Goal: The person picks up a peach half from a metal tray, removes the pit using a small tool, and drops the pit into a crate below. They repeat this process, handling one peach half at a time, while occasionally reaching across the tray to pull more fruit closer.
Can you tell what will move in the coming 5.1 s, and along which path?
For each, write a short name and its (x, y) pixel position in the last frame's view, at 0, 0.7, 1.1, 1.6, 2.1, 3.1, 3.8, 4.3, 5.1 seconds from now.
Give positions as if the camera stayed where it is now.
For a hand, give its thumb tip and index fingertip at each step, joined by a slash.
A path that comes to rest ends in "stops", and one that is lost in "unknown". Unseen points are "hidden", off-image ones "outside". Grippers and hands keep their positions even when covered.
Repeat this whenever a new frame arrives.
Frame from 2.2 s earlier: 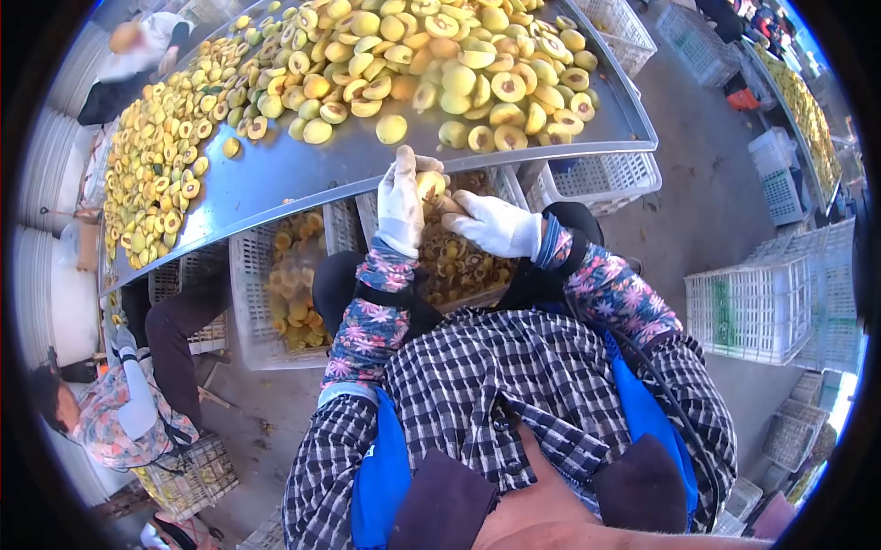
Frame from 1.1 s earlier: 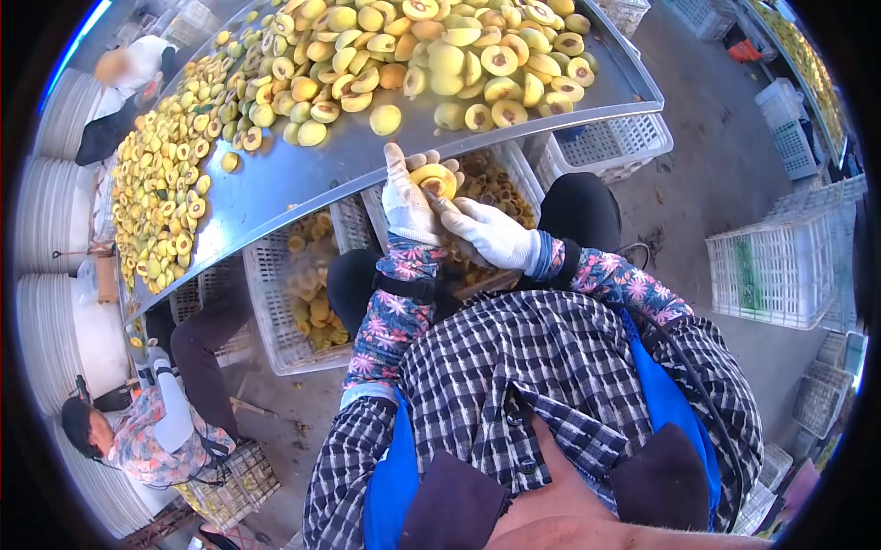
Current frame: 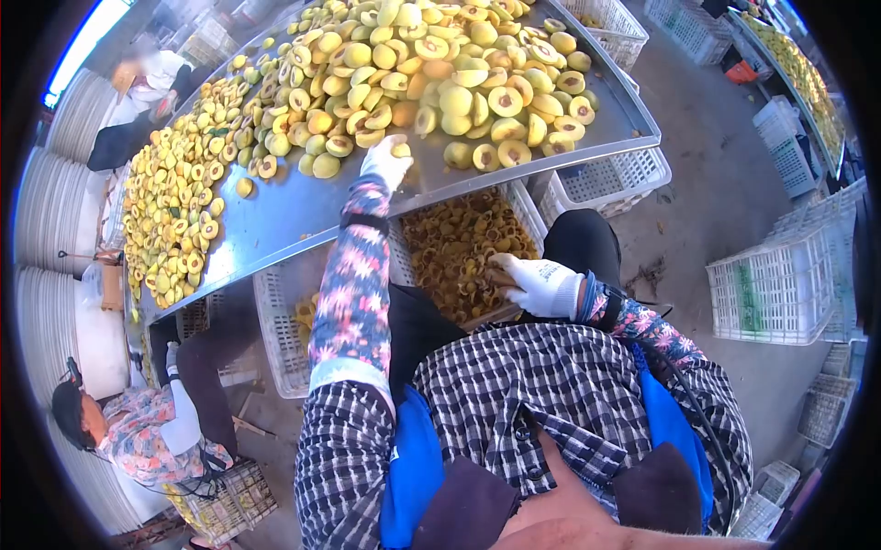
small pitting tool: (496, 275) (438, 206) (444, 216) (441, 221) (449, 252) (557, 107) (429, 40) outside outside
yellow peach half: (399, 148) (416, 196) (425, 207) (432, 212) (434, 219) hidden hidden hidden hidden
left hand: (410, 159)/(404, 140) (372, 190)/(398, 168) (389, 181)/(417, 174) (407, 180)/(431, 183) (404, 190)/(427, 191) (284, 208)/(269, 197) (358, 135)/(357, 129) (365, 161)/(361, 145) (427, 148)/(441, 135)
right hand: (507, 291)/(496, 263) (439, 233)/(449, 199) (453, 240)/(453, 209) (456, 223)/(445, 250) (462, 262)/(463, 268) (561, 128)/(561, 112) (438, 56)/(431, 40) (484, 5)/outside (488, 16)/outside

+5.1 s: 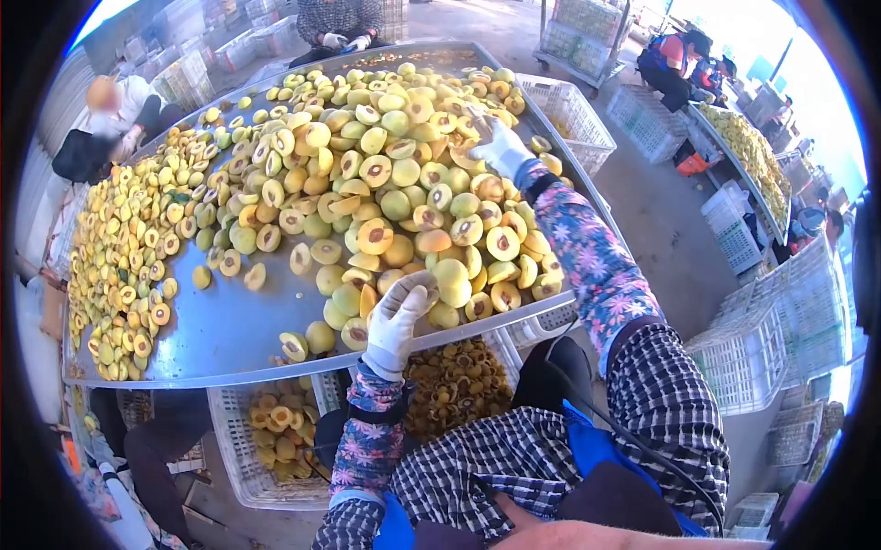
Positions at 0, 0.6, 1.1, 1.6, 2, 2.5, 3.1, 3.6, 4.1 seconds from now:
small pitting tool: (480, 128) (503, 332) (516, 391) (476, 394) (464, 391) (484, 404) (474, 374) stops
ragged yellow peach half: (420, 296) (461, 332) (489, 381) (465, 388) (453, 377) (413, 375) hidden hidden hidden
yellow peach half: (368, 302) (368, 302) (368, 302) (368, 302) (368, 302) (368, 302) (368, 302) (365, 324) (394, 332)
left hand: (419, 292)/(428, 278) (448, 344)/(452, 316) (468, 383)/(491, 362) (453, 388)/(463, 367) (434, 362)/(456, 366) (387, 363)/(411, 363) (365, 349)/(335, 314) (343, 325)/(366, 309) (364, 338)/(386, 317)
right hand: (471, 153)/(484, 120) (479, 364)/(491, 313) (518, 409)/(523, 389) (481, 412)/(482, 395) (463, 402)/(460, 380) (493, 416)/(495, 404) (494, 394)/(477, 370) (486, 385)/(480, 361) (486, 382)/(487, 358)

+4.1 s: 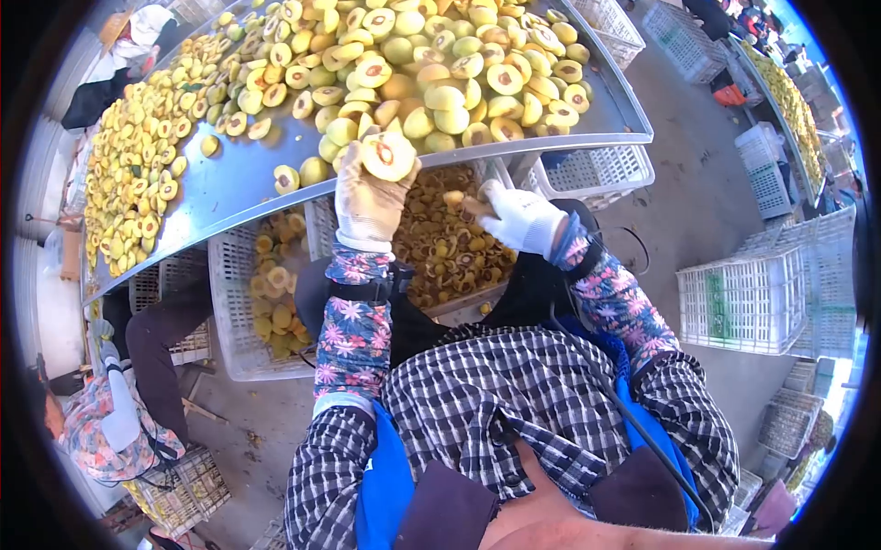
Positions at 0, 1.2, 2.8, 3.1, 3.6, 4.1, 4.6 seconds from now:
small pitting tool: (471, 206) (480, 173) (445, 214) (449, 217) (461, 231) (484, 246) (460, 225)
yellow peach half: (388, 155) (428, 180) (430, 184) (438, 194) (449, 200) hidden hidden
left hand: (350, 146)/(376, 130) (396, 154)/(428, 153) (393, 157)/(427, 166) (408, 153)/(435, 173) (425, 153)/(451, 176) (256, 167)/(259, 166) (363, 154)/(333, 140)
right hand: (484, 214)/(487, 191) (469, 191)/(475, 158) (451, 221)/(441, 230) (453, 231)/(456, 239) (467, 220)/(461, 255) (491, 266)/(485, 232) (481, 250)/(458, 215)

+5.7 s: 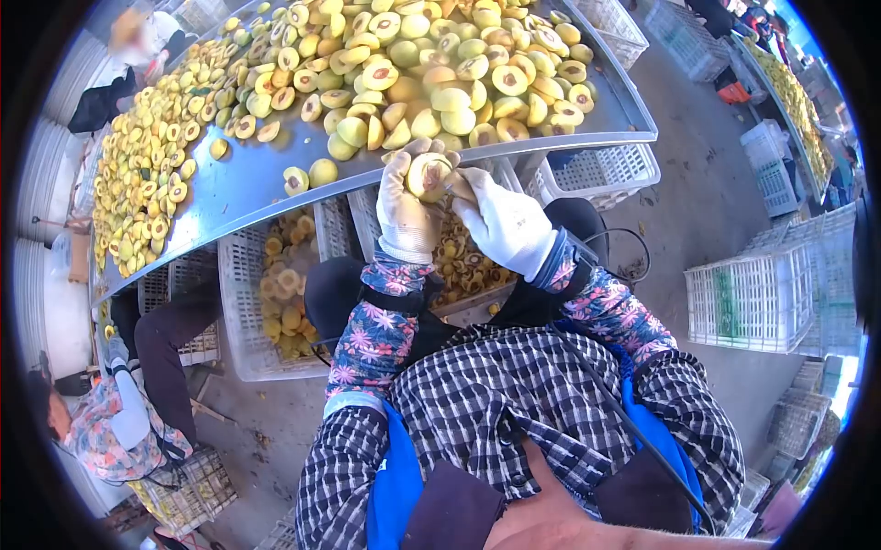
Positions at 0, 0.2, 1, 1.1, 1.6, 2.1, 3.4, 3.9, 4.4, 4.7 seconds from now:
small pitting tool: (460, 186) (447, 196) (451, 201) (454, 204) (472, 192) (461, 206) (518, 244) (490, 215) (479, 217) (484, 218)
yellow peach half: (429, 176) (425, 182) (432, 187) (435, 191) (440, 176) (437, 195) (531, 230) (392, 201) hidden hidden
left hand: (400, 156)/(424, 144) (389, 154)/(420, 155) (396, 155)/(429, 162) (400, 156)/(433, 167) (413, 159)/(435, 148) (397, 159)/(444, 164) (478, 171)/(511, 203) (348, 164)/(370, 169) (402, 145)/(377, 160) (409, 145)/(376, 135)
right hand: (461, 207)/(468, 178) (453, 222)/(465, 179) (459, 228)/(467, 189) (461, 228)/(467, 195) (468, 216)/(478, 197) (467, 228)/(473, 202) (525, 254)/(523, 276) (493, 236)/(496, 216) (491, 241)/(483, 212) (489, 238)/(483, 201)

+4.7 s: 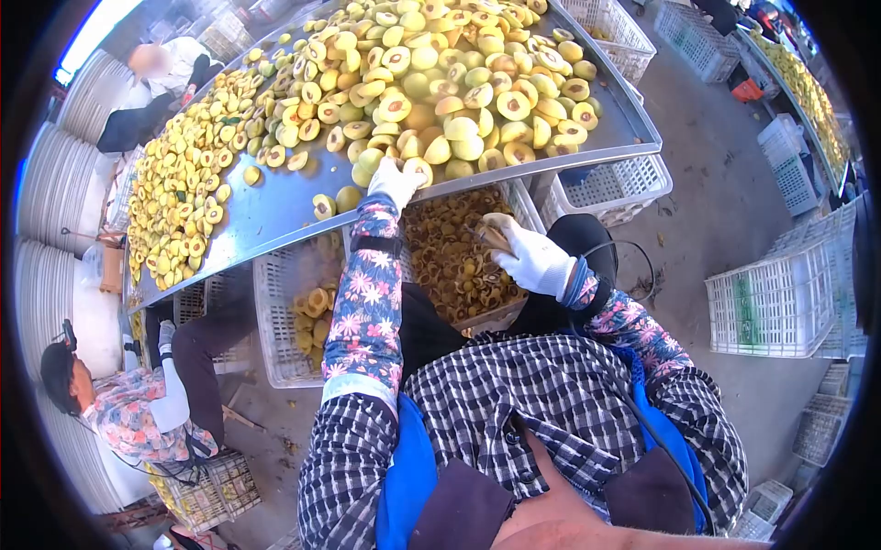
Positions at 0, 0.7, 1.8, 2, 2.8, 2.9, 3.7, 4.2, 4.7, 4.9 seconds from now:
small pitting tool: (491, 236) (462, 202) (470, 243) (467, 243) (497, 270) (500, 273) (469, 193) (473, 194) (467, 202) (473, 207)
yellow peach half: (416, 172) (438, 186) (463, 218) (454, 211) hidden hidden hidden hidden hidden hidden
yellow peach half: hidden hidden (421, 174) (421, 174) (424, 171) (426, 174) (442, 178) (448, 182) (445, 185) (454, 192)
left hand: (425, 172)/(396, 163) (393, 171)/(433, 155) (432, 173)/(462, 197) (412, 177)/(444, 188) (421, 176)/(417, 153) (425, 181)/(418, 159) (396, 152)/(438, 149) (402, 169)/(435, 158) (407, 172)/(435, 158) (421, 164)/(447, 165)
right hand: (497, 255)/(490, 221) (464, 226)/(475, 196) (474, 245)/(469, 262) (476, 248)/(470, 270) (508, 288)/(497, 257) (508, 290)/(499, 260) (472, 218)/(484, 188) (472, 222)/(482, 193) (470, 224)/(480, 198) (476, 228)/(483, 205)

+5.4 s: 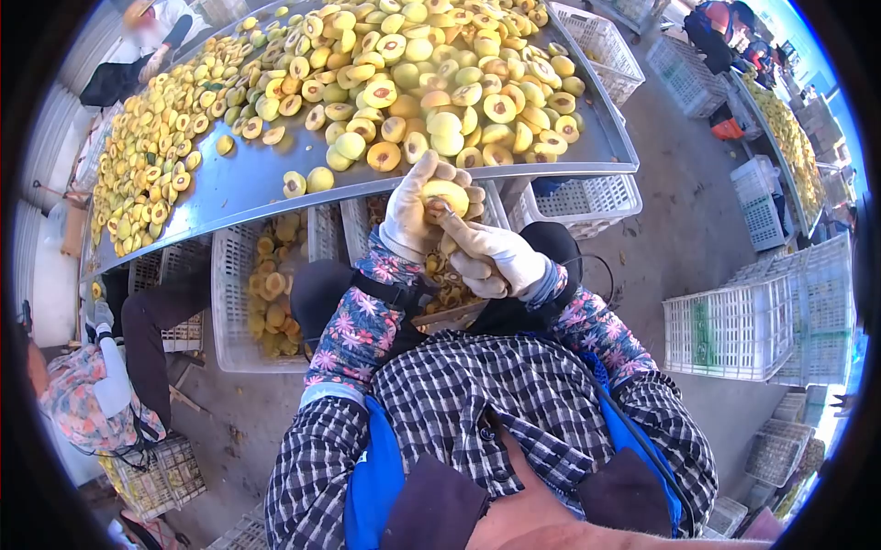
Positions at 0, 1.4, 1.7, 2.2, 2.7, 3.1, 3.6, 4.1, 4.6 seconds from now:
small pitting tool: (453, 228) (480, 205) (461, 199) (458, 226) (477, 226) (425, 220) (432, 218) (495, 250) (475, 255)
orange-yellow peach half: (384, 157) (444, 170) (448, 174) (450, 208) (412, 183) (409, 191) (418, 191) hidden hidden
left hand: (423, 153)/(448, 174) (423, 161)/(429, 140) (403, 134)/(435, 143) (414, 148)/(449, 175) (368, 146)/(404, 154) (364, 153)/(401, 166) (373, 154)/(408, 167) (271, 175)/(265, 175) (364, 148)/(354, 119)
right hand: (462, 231)/(448, 249) (483, 235)/(489, 204) (465, 226)/(476, 198) (464, 247)/(467, 236) (491, 242)/(481, 249) (436, 246)/(435, 208) (447, 244)/(445, 207) (502, 264)/(498, 236) (484, 271)/(480, 242)

